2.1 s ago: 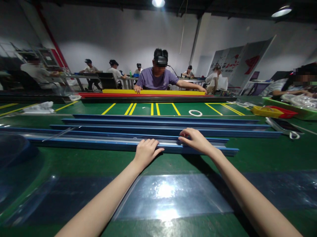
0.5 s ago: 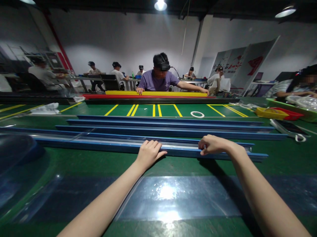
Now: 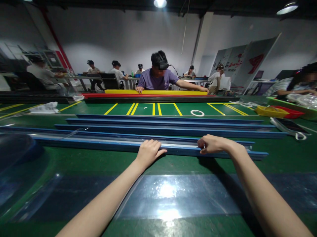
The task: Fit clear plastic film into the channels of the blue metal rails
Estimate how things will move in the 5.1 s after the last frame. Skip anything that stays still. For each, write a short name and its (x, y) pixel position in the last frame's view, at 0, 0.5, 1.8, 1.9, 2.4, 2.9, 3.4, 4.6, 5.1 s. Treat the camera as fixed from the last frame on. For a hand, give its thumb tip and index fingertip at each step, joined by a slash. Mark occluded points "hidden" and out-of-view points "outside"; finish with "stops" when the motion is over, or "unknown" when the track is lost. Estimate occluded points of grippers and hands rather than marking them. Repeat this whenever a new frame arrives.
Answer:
long blue metal rail: (135, 145) (135, 145) (147, 145) stops
right hand: (202, 153)/(201, 152) (191, 155)/(194, 152) (200, 152)/(199, 151) (201, 152)/(200, 151) (202, 152)/(200, 151) (202, 152)/(200, 151) (202, 152)/(200, 151) (181, 151)/(184, 150) (182, 151)/(185, 150)

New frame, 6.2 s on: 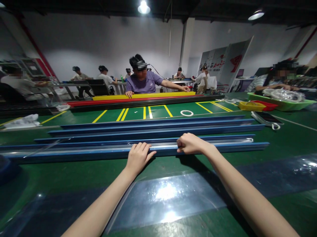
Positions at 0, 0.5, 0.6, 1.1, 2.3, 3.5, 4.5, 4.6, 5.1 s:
long blue metal rail: (136, 150) (145, 148) (146, 148) (151, 149) (164, 149) stops
right hand: (180, 151)/(181, 150) (188, 150)/(190, 149) (188, 150)/(190, 149) (172, 150)/(175, 148) (182, 150)/(183, 150) stops

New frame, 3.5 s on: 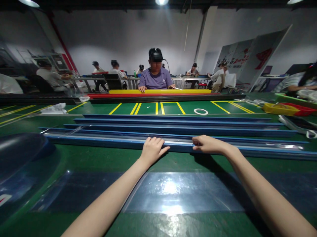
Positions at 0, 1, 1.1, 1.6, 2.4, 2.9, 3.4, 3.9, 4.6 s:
long blue metal rail: (177, 145) (178, 145) (178, 145) (178, 145) (178, 145) (182, 144) (186, 145) stops
right hand: (194, 149)/(196, 149) (194, 149)/(197, 149) (194, 149)/(197, 149) (194, 149)/(196, 149) (183, 148)/(184, 147) (192, 147)/(191, 146) (202, 148)/(201, 147) (190, 148)/(196, 147) (190, 147)/(191, 147)

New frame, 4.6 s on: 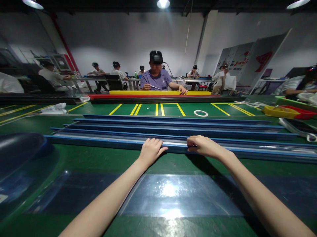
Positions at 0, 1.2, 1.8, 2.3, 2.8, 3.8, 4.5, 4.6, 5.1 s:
long blue metal rail: (186, 146) (185, 147) (190, 148) (189, 147) (189, 147) (189, 147) (197, 147) stops
right hand: (190, 149)/(190, 149) (189, 149)/(188, 149) (206, 151)/(204, 151) (187, 150)/(190, 149) (187, 149)/(190, 149) (189, 148)/(190, 149) (202, 149)/(204, 150) (202, 149)/(203, 150) (197, 150)/(200, 149)

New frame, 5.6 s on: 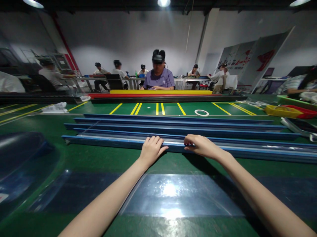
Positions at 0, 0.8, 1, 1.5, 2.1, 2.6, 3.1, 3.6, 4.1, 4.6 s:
left hand: (168, 147)/(163, 143) (168, 147)/(162, 145) (168, 147)/(161, 145) (168, 147)/(163, 145) (168, 147)/(160, 147) (168, 147)/(160, 147) (168, 147)/(161, 147) (168, 148)/(170, 144) (168, 148)/(166, 145) (169, 146)/(159, 144)

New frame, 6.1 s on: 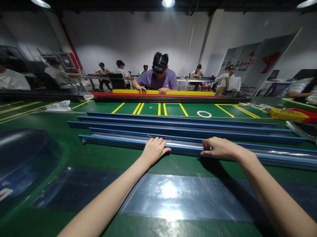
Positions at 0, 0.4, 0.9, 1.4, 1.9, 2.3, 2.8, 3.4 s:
right hand: (202, 153)/(206, 152) (188, 154)/(192, 151) (183, 153)/(185, 151) (183, 152)/(185, 150) (180, 150)/(186, 149) stops

